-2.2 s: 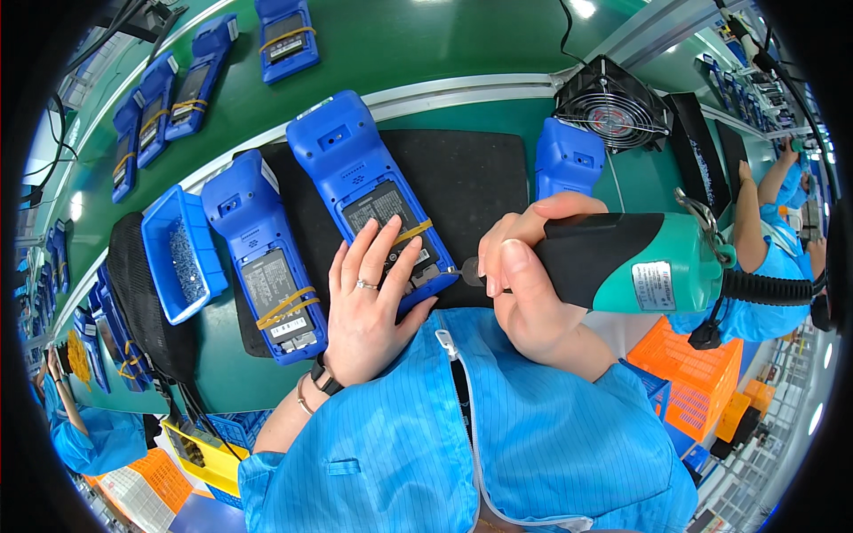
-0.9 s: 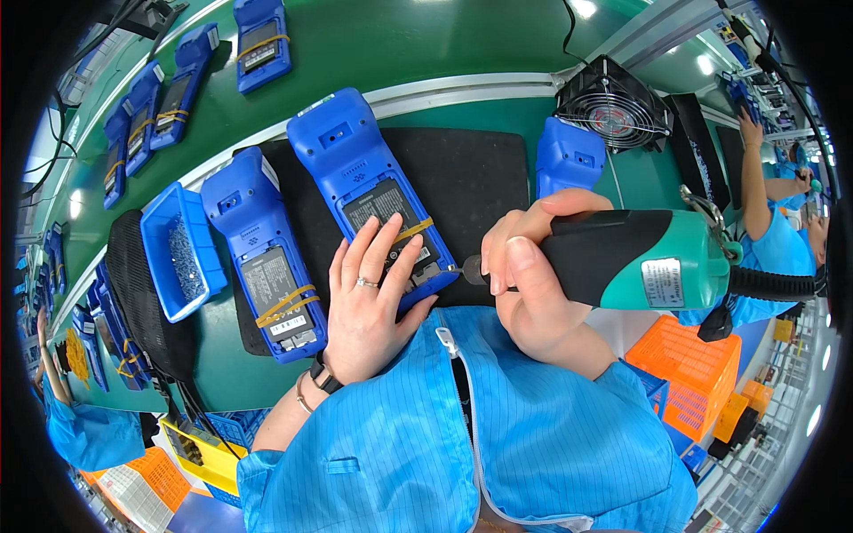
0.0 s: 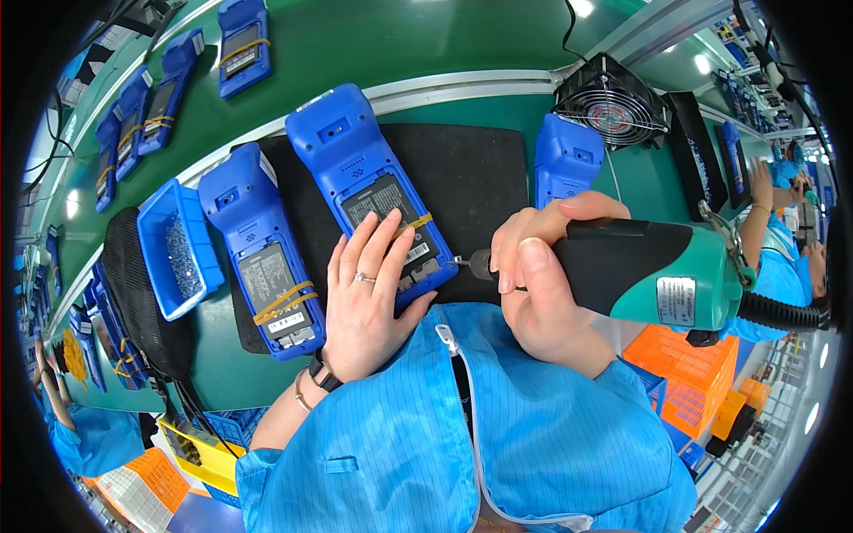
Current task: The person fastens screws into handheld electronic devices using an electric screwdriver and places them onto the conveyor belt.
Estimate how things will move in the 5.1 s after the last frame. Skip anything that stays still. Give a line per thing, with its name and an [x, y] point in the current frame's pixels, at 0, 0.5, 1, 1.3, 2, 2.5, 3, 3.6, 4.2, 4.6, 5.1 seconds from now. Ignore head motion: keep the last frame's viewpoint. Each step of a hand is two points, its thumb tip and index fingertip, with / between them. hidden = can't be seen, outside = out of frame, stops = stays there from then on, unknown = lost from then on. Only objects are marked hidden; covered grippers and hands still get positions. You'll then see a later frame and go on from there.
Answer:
green and black electric screwdriver: [632, 272] [628, 284] [594, 283] [588, 298] [571, 289] [597, 271] [617, 274] [580, 291] [602, 318] [579, 343] [521, 359]
right hand: [520, 243]/[548, 190] [518, 252]/[551, 204] [488, 255]/[511, 208] [467, 271]/[491, 229] [449, 253]/[456, 250] [479, 241]/[497, 232] [509, 245]/[536, 206] [492, 268]/[518, 235] [486, 292]/[510, 251] [450, 306]/[469, 265] [387, 319]/[384, 281]

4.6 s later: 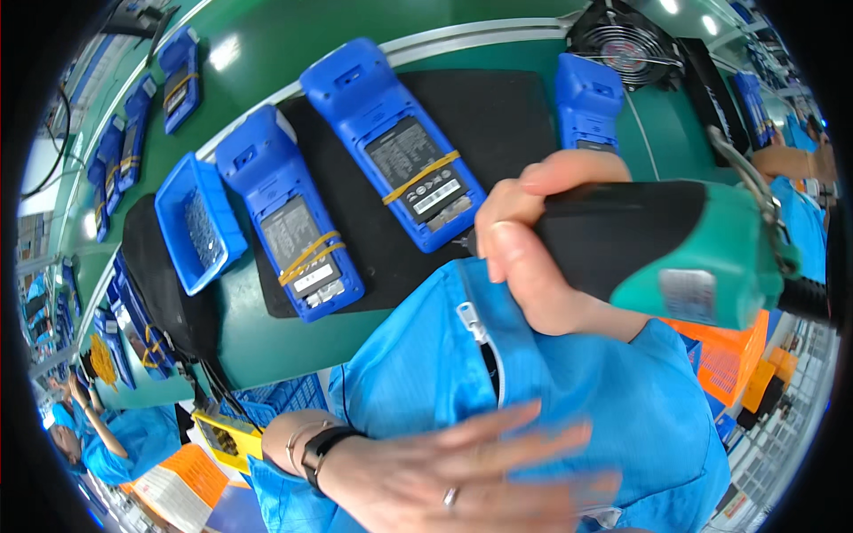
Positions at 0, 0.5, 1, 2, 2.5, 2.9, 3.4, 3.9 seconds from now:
green and black electric screwdriver: [640, 248] [587, 265] [519, 332] [618, 217] [573, 179] [545, 197] [536, 211] [508, 182]
left hand: outside/[535, 532] [402, 311]/[421, 282] [418, 315]/[423, 285] [412, 255]/[403, 217] [437, 266]/[407, 229] [434, 267]/[407, 234] [430, 262]/[408, 229] [424, 259]/[410, 232]
right hand: [498, 228]/[520, 166] [431, 248]/[431, 190] [386, 288]/[388, 260] [442, 211]/[450, 131] [398, 200]/[394, 104] [402, 201]/[383, 125] [391, 211]/[381, 142] [366, 198]/[369, 146]

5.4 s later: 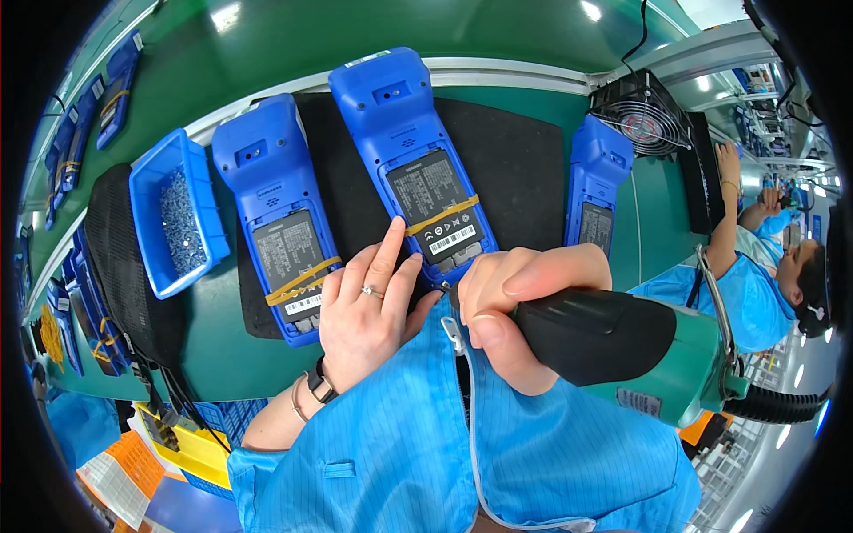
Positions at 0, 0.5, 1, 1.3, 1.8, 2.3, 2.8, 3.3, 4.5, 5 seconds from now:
green and black electric screwdriver: [613, 346] [584, 376] [594, 373] [604, 352] [624, 332] [643, 302] [648, 293] [645, 274] [619, 248] [601, 229]
blue handheld terminal with rubber band: [413, 164] [413, 164] [413, 164] [413, 164] [413, 164] [413, 164] [413, 164] [413, 164] [409, 159] outside
right hand: [462, 313]/[499, 278] [443, 338]/[470, 312] [444, 338]/[478, 328] [450, 323]/[489, 305] [467, 318]/[506, 293] [510, 280]/[549, 251] [523, 269]/[559, 236] [553, 252]/[588, 217] [547, 242]/[578, 209] [537, 231]/[560, 198]

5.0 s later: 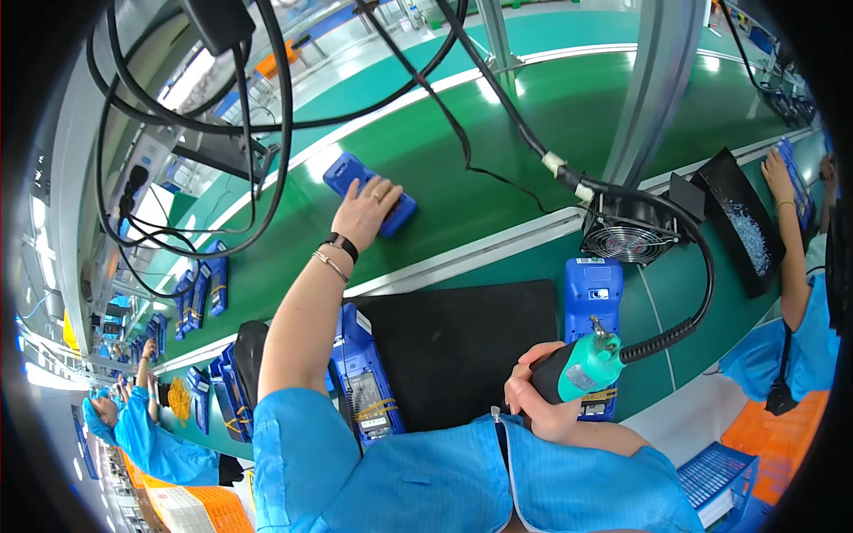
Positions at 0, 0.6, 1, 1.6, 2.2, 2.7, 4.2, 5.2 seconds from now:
green and black electric screwdriver: [570, 372] [584, 376] [558, 377] [485, 396] [468, 376] [469, 368] [467, 369] [470, 360]
blue handheld terminal with rubber band: [369, 195] [348, 213] stops
blue handheld terminal with rubber bands: [363, 373] [366, 362] [397, 359] [398, 350] stops
left hand: [376, 214]/[397, 189] [395, 424]/[366, 375] [434, 435]/[429, 400] [425, 377]/[423, 367] [427, 379]/[423, 364] [430, 384]/[423, 356] [429, 388]/[425, 383] [427, 386]/[425, 380]
right hand: [508, 382]/[524, 356] [524, 374]/[538, 346] [497, 372]/[512, 349] [430, 380]/[422, 354] [417, 362]/[409, 336] [417, 359]/[412, 333] [419, 359]/[409, 329] [422, 355]/[411, 326]

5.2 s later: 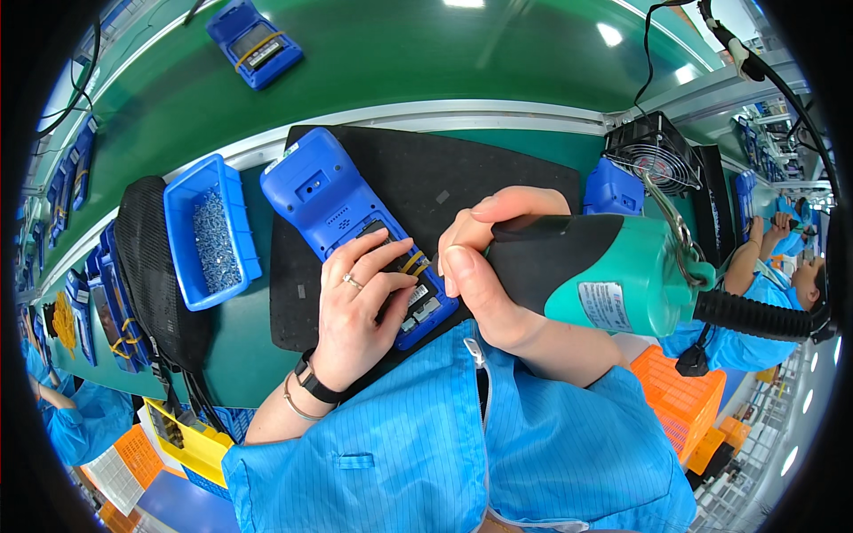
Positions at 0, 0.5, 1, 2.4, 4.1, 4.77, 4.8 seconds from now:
green and black electric screwdriver: [578, 269] [576, 261] [577, 260] [591, 263] [565, 310] stops
right hand: [456, 249]/[473, 198] [455, 243]/[473, 193] [454, 243]/[477, 193] [463, 247]/[489, 191] [431, 275]/[442, 245] stops

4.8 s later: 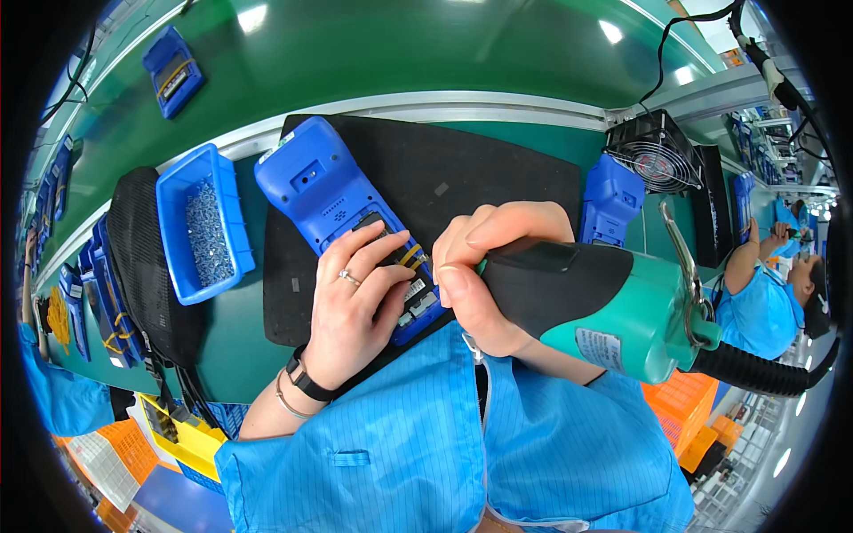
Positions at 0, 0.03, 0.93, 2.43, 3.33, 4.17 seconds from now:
green and black electric screwdriver: [581, 304] [581, 303] [575, 294] [559, 316] [595, 319] [585, 321]
right hand: [442, 265]/[456, 235] [442, 264]/[456, 235] [444, 261]/[460, 225] [415, 289]/[429, 259] [457, 287]/[474, 247] [440, 291]/[465, 249]

